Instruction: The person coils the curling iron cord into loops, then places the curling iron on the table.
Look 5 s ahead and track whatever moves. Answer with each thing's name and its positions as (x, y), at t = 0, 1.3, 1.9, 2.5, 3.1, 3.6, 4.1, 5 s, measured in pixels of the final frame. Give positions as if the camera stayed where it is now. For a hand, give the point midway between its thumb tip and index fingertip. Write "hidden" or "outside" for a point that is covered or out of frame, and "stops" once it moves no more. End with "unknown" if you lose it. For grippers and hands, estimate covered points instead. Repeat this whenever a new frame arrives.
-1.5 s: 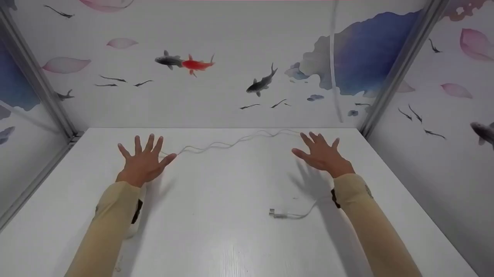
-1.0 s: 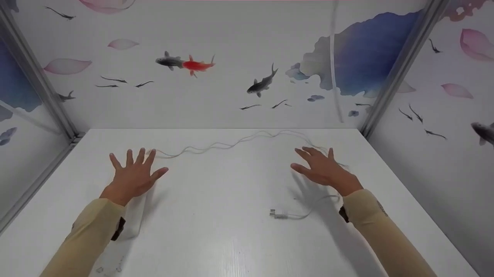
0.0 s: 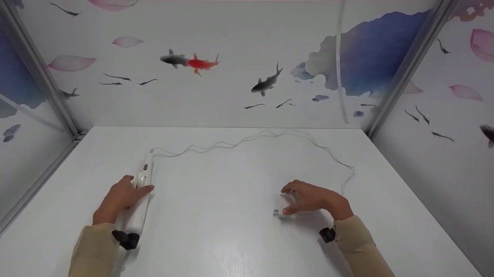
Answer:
white curling iron with cord: (143, 192) (139, 180) (145, 167) (157, 161) (181, 154) (201, 158) (212, 160) (228, 164)
left hand: (146, 182) (146, 180) (154, 167) (167, 161) (191, 154) (211, 158) (219, 162) (236, 169)
right hand: (286, 202) (294, 203) (314, 188) (327, 184) (338, 184) (348, 183) (337, 177) (289, 171)

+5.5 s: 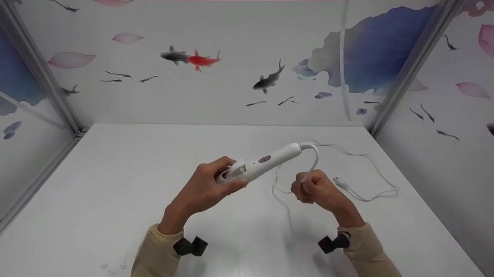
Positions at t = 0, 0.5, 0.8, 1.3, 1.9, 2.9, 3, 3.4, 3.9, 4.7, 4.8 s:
white curling iron with cord: (239, 173) (248, 190) (251, 199) (250, 192) (234, 176) (248, 196) (248, 197) (248, 190) (242, 181) (246, 181) (246, 183)
left hand: (247, 178) (256, 196) (255, 205) (253, 196) (241, 179) (252, 203) (251, 204) (251, 196) (247, 184) (252, 183) (253, 185)
right hand: (304, 191) (288, 193) (291, 192) (288, 186) (283, 179) (295, 184) (295, 183) (295, 178) (287, 183) (289, 185) (291, 185)

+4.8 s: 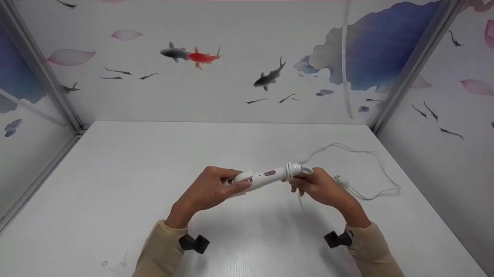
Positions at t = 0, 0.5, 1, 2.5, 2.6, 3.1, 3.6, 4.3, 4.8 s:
white curling iron with cord: (245, 182) (250, 191) (251, 188) (250, 183) (250, 185) (256, 196) (256, 193) (249, 178) (241, 172)
left hand: (252, 183) (254, 197) (257, 192) (258, 185) (259, 187) (262, 199) (261, 194) (253, 180) (247, 173)
right hand: (291, 183) (301, 178) (293, 177) (302, 176) (302, 175) (299, 178) (295, 177) (290, 173) (288, 177)

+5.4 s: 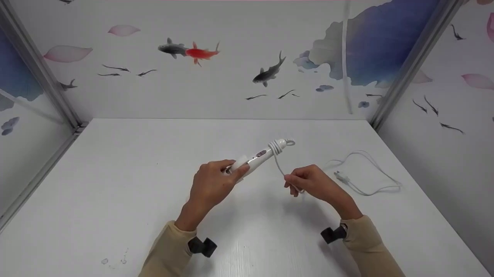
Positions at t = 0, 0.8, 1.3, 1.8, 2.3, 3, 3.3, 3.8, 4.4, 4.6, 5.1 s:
white curling iron with cord: (242, 167) (249, 179) (257, 195) (259, 194) (251, 179) (242, 167) (244, 171) (253, 190) (256, 199) (258, 198) (256, 185)
left hand: (248, 167) (255, 183) (260, 200) (263, 197) (254, 180) (246, 169) (249, 174) (258, 197) (261, 206) (262, 204) (261, 190)
right hand: (288, 183) (300, 175) (300, 178) (293, 178) (288, 172) (284, 179) (289, 180) (299, 181) (291, 185) (291, 184) (288, 177)

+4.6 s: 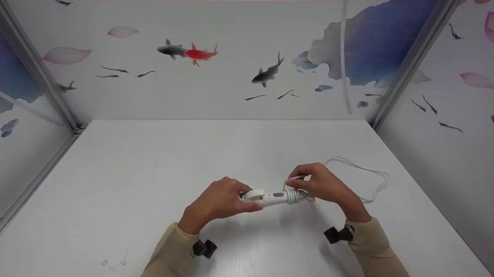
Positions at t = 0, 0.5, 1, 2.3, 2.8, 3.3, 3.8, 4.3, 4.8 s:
white curling iron with cord: (257, 199) (256, 186) (246, 172) (254, 191) (258, 201) (252, 189) (246, 175) (243, 172) (241, 170)
left hand: (261, 204) (260, 190) (251, 177) (259, 200) (260, 210) (257, 194) (251, 182) (251, 178) (251, 176)
right hand: (290, 184) (287, 177) (287, 177) (296, 180) (290, 184) (284, 178) (281, 173) (285, 178) (284, 183)

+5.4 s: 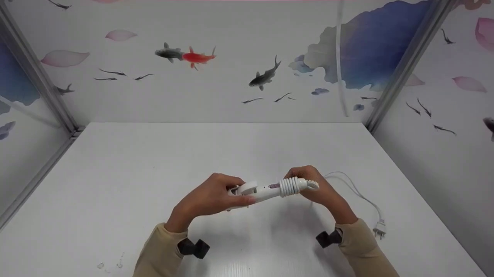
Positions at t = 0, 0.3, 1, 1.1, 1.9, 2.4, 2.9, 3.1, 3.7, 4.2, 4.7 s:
white curling iron with cord: (249, 193) (251, 202) (246, 192) (246, 190) (234, 170) (239, 171) (249, 185) (251, 192) (253, 201) (247, 185) (234, 169)
left hand: (254, 201) (255, 210) (251, 196) (249, 194) (241, 174) (246, 174) (256, 187) (260, 194) (260, 205) (252, 188) (240, 169)
right hand: (287, 187) (283, 187) (279, 183) (278, 183) (274, 183) (282, 187) (285, 185) (290, 180) (286, 180) (277, 179) (277, 174)

